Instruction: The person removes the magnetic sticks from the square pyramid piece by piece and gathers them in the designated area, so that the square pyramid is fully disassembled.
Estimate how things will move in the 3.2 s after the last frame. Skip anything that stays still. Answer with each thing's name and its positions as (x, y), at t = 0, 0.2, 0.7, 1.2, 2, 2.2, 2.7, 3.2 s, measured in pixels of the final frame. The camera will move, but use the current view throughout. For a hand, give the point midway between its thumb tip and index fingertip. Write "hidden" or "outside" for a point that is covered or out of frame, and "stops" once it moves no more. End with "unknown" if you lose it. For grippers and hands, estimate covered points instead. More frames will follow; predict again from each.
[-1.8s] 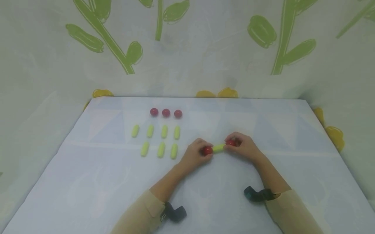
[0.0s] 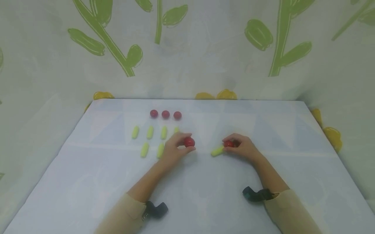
red magnetic ball: (190, 143) (180, 141) (153, 131) (141, 114) stops
left hand: (192, 141) (181, 140) (154, 129) (141, 112) (140, 111) (140, 111) (134, 113) (140, 121)

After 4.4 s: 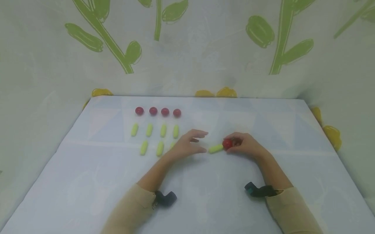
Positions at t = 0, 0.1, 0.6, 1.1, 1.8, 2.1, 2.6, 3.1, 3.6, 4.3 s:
yellow-green magnetic stick: (216, 149) (216, 149) (216, 152) (217, 155) (213, 162) (201, 158) (169, 152) (132, 147) stops
red magnetic ball: (227, 144) (227, 144) (227, 147) (226, 146) (225, 135) (217, 133) (203, 124) (198, 117) (194, 113) (192, 112)
left hand: (206, 142) (212, 146) (219, 154) (219, 159) (215, 165) (203, 161) (170, 152) (134, 148) (128, 148) (129, 146)
right hand: (224, 146) (224, 146) (224, 148) (223, 148) (222, 138) (214, 134) (201, 125) (196, 117) (192, 113) (190, 112)

